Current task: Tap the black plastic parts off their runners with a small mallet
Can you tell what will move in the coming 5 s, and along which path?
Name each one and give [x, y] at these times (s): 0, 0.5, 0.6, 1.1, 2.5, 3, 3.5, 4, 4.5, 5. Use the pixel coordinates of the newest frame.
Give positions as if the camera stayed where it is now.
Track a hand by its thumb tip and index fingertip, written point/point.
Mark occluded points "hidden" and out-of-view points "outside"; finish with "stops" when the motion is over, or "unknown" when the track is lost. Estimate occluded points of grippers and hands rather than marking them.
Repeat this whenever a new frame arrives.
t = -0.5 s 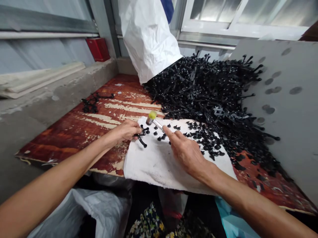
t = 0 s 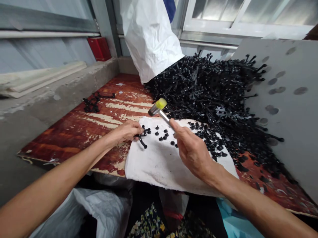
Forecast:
small mallet with yellow and black tips: [171, 124] [173, 142] [170, 144] [183, 146] [195, 156] [195, 156] [195, 155] [192, 152] [181, 145] [196, 146]
branched black plastic runner: [142, 137] [155, 158] [157, 160] [153, 143] [156, 138] [156, 138] [156, 137] [155, 138] [155, 137] [151, 140]
left hand: [143, 133]/[141, 134] [158, 149]/[152, 153] [161, 152]/[156, 153] [161, 141]/[156, 143] [156, 136]/[156, 137] [156, 137]/[155, 137] [156, 137]/[156, 137] [157, 138]/[153, 136] [155, 139]/[152, 136] [158, 134]/[152, 136]
right hand: [178, 140]/[166, 123] [163, 138]/[164, 140] [162, 141]/[164, 143] [176, 141]/[179, 146] [193, 156]/[193, 162] [193, 156]/[191, 161] [193, 157]/[192, 162] [194, 157]/[183, 140] [194, 156]/[179, 136] [198, 153]/[187, 136]

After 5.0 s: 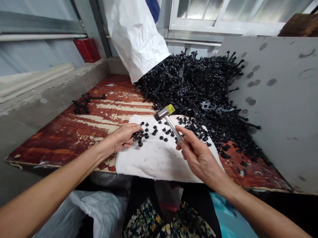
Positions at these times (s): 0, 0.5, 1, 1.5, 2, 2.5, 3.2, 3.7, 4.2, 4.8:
small mallet with yellow and black tips: [179, 138] [180, 148] [180, 149] [180, 148] [180, 149] [179, 149] [168, 127] [170, 135] [169, 140] [166, 147]
branched black plastic runner: [139, 136] [141, 137] [142, 137] [142, 136] [142, 137] [141, 136] [139, 136] [139, 137] [147, 139] [138, 149]
left hand: [146, 130]/[141, 132] [148, 129]/[143, 135] [146, 129]/[143, 135] [145, 128]/[141, 134] [146, 128]/[141, 135] [145, 130]/[139, 135] [144, 130]/[137, 134] [148, 131]/[138, 137] [142, 129]/[138, 138] [144, 132]/[145, 137]
right hand: [181, 144]/[172, 130] [179, 148]/[175, 140] [179, 149]/[175, 140] [179, 148]/[175, 140] [179, 149]/[175, 140] [179, 150]/[172, 140] [174, 138]/[162, 122] [165, 131]/[161, 128] [160, 131]/[162, 134] [156, 135]/[160, 138]

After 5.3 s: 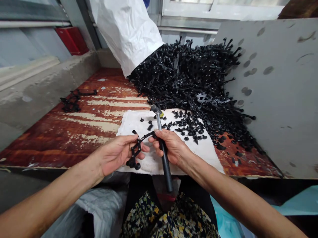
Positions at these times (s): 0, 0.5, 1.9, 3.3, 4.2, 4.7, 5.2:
small mallet with yellow and black tips: [162, 143] [173, 144] [171, 141] [161, 115] [165, 130] [195, 147] [199, 148]
branched black plastic runner: [137, 148] [128, 122] [133, 124] [131, 125] [133, 126] [85, 104] hidden
left hand: [138, 136]/[143, 141] [136, 116]/[133, 123] [140, 121]/[134, 126] [138, 123]/[130, 125] [133, 122]/[129, 127] [92, 98]/[91, 99] [153, 99]/[155, 97]
right hand: [153, 130]/[155, 133] [164, 132]/[168, 139] [165, 130]/[167, 139] [164, 125]/[152, 109] [171, 141]/[158, 124] [193, 146]/[185, 138] [197, 146]/[188, 143]

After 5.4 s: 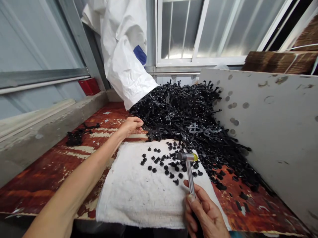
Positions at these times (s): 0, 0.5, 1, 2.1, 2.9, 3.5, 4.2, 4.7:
small mallet with yellow and black tips: [193, 194] [177, 216] [170, 236] [182, 207] [159, 185] [168, 188] [167, 187] [165, 184]
branched black plastic runner: [141, 128] [163, 205] [153, 230] [137, 186] [134, 182] [136, 169] stops
left hand: [144, 125]/[142, 123] [159, 176]/[152, 167] [157, 221]/[158, 215] [147, 173]/[141, 183] [139, 177]/[131, 185] [137, 164]/[133, 170] stops
right hand: [187, 193]/[182, 186] [175, 202]/[169, 212] [159, 235]/[157, 232] [171, 201]/[174, 204] [149, 185]/[149, 182] [158, 185]/[161, 182] [158, 186]/[161, 183] [159, 185]/[157, 185]

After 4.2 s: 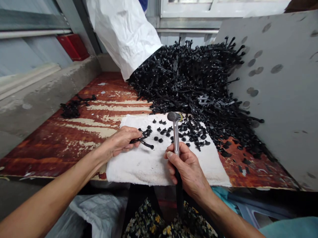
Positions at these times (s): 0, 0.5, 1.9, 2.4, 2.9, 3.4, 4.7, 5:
small mallet with yellow and black tips: [177, 153] [174, 150] [176, 136] [167, 150] [172, 142] [181, 147] stops
branched black plastic runner: [142, 138] [142, 139] [140, 141] [156, 173] [147, 151] [148, 137] stops
left hand: [144, 133]/[140, 139] [142, 135]/[140, 140] [147, 138]/[140, 142] [165, 168]/[156, 171] [160, 146]/[150, 145] [150, 135]/[147, 136] [154, 135]/[150, 133] [152, 134]/[149, 134]
right hand: [167, 152]/[169, 150] [169, 151]/[165, 152] [179, 145]/[168, 125] [163, 152]/[159, 144] [169, 143]/[167, 136] [179, 148]/[178, 141] [177, 148]/[174, 139] [178, 147]/[174, 139]

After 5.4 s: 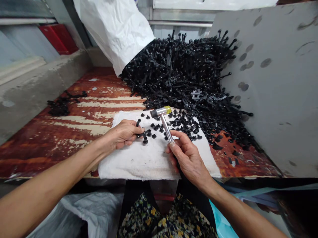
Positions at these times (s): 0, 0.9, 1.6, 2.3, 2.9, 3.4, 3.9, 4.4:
small mallet with yellow and black tips: [171, 141] [174, 137] [177, 138] [176, 142] [181, 140] [186, 145] stops
branched black plastic runner: [142, 132] [141, 132] [141, 134] [139, 133] [136, 133] [147, 146] stops
left hand: [144, 131]/[141, 130] [147, 132]/[141, 129] [145, 131]/[139, 131] [140, 129]/[137, 131] [139, 126]/[140, 131] [155, 137]/[151, 144] [158, 138]/[151, 145] [158, 137]/[151, 144]
right hand: [170, 141]/[167, 134] [178, 147]/[169, 129] [185, 153]/[172, 128] [184, 156]/[173, 134] [186, 152]/[178, 130] [187, 152]/[183, 136] stops

